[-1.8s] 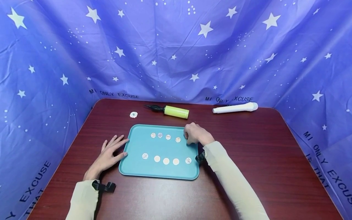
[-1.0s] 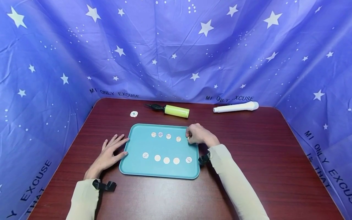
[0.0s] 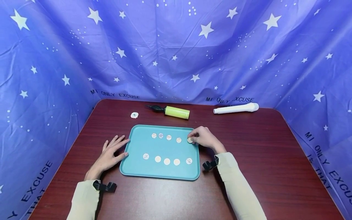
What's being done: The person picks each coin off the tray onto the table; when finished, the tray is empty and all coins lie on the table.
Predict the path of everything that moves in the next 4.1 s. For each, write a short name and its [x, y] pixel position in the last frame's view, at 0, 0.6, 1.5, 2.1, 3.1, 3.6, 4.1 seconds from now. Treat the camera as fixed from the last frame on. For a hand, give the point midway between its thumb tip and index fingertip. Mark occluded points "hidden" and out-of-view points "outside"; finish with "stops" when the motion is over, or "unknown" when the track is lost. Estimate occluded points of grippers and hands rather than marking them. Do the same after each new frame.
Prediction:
silver coin: [190, 140] [196, 139] [210, 138] stops
right hand: [191, 139] [198, 137] [214, 138] [213, 137] [213, 136] [214, 136] [213, 133]

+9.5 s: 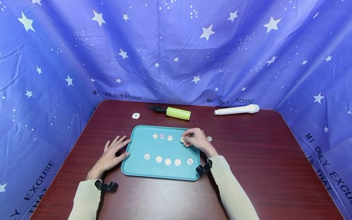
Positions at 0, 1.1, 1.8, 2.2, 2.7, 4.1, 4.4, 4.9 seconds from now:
silver coin: [183, 140] [201, 137] [212, 136] [216, 137] [219, 138] stops
right hand: [185, 139] [204, 136] [217, 135] [221, 135] stops

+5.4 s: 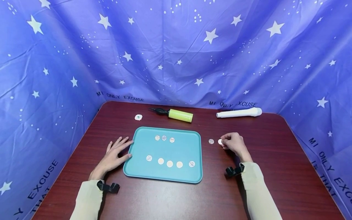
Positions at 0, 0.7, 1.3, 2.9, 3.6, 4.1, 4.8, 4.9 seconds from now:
right hand: [224, 140] [224, 139] [207, 135] [173, 141] [173, 142] [173, 142] [175, 141] [176, 140]

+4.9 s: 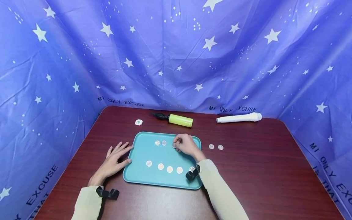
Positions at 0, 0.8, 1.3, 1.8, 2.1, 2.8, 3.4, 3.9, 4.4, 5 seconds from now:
silver coin: [175, 145] [180, 144] [185, 144] [195, 143] [201, 143] [218, 144] [227, 146] [230, 148] stops
right hand: [176, 145] [182, 142] [188, 142] [199, 142] [205, 142] [223, 143] [231, 145] [234, 146] stops

